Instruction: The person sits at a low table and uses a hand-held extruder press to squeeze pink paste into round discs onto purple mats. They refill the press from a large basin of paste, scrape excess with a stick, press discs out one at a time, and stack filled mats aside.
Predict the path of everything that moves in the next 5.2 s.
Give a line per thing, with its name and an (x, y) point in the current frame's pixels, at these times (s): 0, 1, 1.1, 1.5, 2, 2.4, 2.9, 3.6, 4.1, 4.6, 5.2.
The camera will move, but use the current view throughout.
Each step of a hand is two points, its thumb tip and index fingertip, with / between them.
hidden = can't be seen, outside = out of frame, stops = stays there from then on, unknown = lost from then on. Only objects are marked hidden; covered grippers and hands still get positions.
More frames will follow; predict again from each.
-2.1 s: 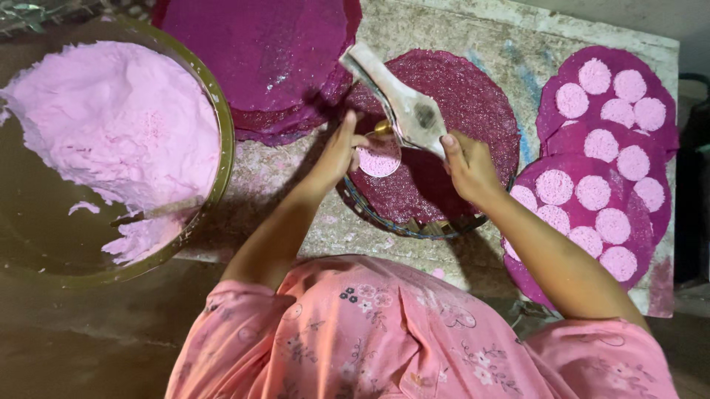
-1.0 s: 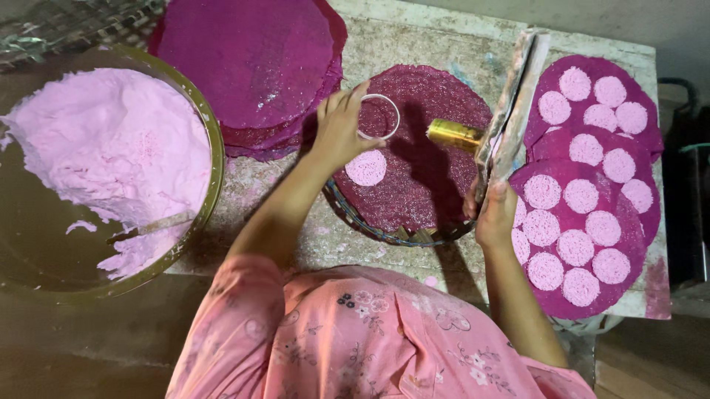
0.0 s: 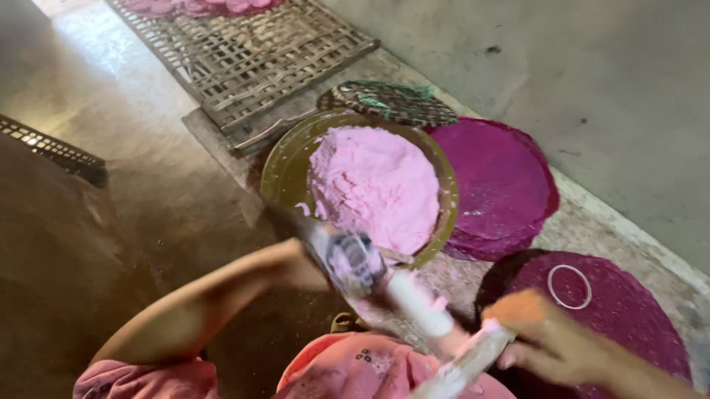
hand-held extruder press with brass nozzle: (383, 283) (285, 187) (284, 188) (287, 186) (286, 177) (331, 203) (336, 202) (340, 211) (327, 200) (302, 165) (301, 166)
flat scraping stick: (394, 256) (345, 242) (354, 240) (356, 237) (382, 261) (357, 210) (344, 212) (354, 212) (356, 209) (353, 223) (413, 184)
left hand: (359, 272)/(356, 274) (301, 189)/(287, 165) (302, 190)/(288, 166) (304, 188)/(288, 163) (300, 181)/(285, 155) (335, 217)/(343, 190) (335, 217)/(340, 180) (343, 215)/(349, 196) (333, 206)/(338, 178) (312, 178)/(308, 157) (304, 190)/(307, 172)
right hand: (496, 360)/(484, 334) (377, 254)/(374, 243) (373, 244)/(370, 233) (377, 243)/(366, 228) (407, 266)/(388, 253) (383, 222)/(378, 215) (372, 217)/(369, 205) (375, 217)/(368, 207) (390, 222)/(379, 208) (382, 243)/(370, 218) (413, 193)/(404, 168)

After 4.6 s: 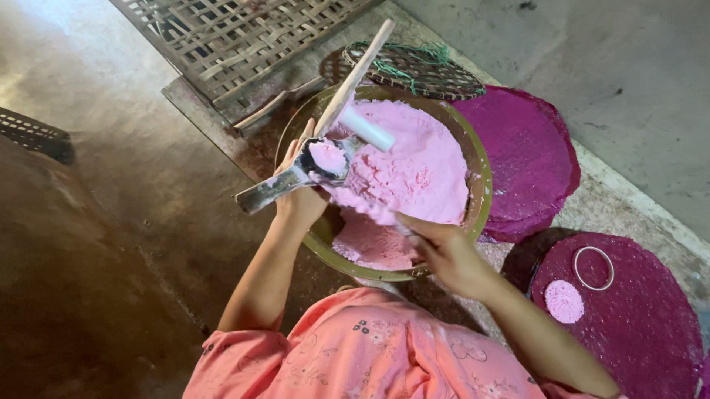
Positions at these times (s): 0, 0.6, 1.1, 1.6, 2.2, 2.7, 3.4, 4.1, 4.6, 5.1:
hand-held extruder press with brass nozzle: (325, 153) (320, 153) (333, 143) (407, 212) (552, 365) (686, 390) outside (647, 364) (662, 337) (620, 304)
flat scraping stick: (379, 214) (453, 174) (427, 175) (406, 204) (382, 237) stops
round maroon mesh mat on woven tray: (616, 316) (616, 316) (616, 316) (616, 316) (616, 316) (619, 321) (591, 296) (635, 299) stops
left hand: (337, 167)/(333, 144) (326, 181)/(328, 159) (337, 187)/(341, 154) (396, 261)/(412, 228) (521, 379)/(541, 352) (623, 324)/(655, 313) (545, 311)/(557, 275) (614, 257)/(638, 262) (623, 248)/(641, 238) (574, 211)/(586, 218)
right hand: (417, 238)/(402, 210) (457, 186)/(446, 157) (436, 181)/(425, 159) (479, 209)/(448, 173) outside outside outside outside/(601, 391) outside/(642, 388) (666, 347)/(621, 383)

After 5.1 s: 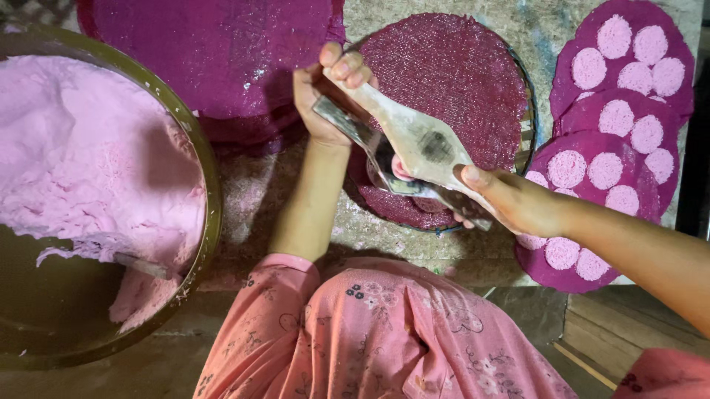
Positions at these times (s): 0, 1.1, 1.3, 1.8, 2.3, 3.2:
hand-held extruder press with brass nozzle: (416, 150) (422, 135) (426, 137) (495, 128) (547, 143) (398, 88)
white ring mold: (384, 174) (384, 174) (384, 174) (392, 166) (394, 139) (384, 119)
left hand: (315, 65)/(327, 68) (331, 40)/(350, 49) (333, 41)/(351, 50) (389, 181)/(393, 116) (391, 170)/(389, 91) outside/(310, 28)
right hand: (471, 170)/(459, 215) (467, 161)/(465, 193) (463, 159)/(462, 188) (539, 201)/(484, 179) (577, 214)/(520, 179) (441, 106)/(447, 140)

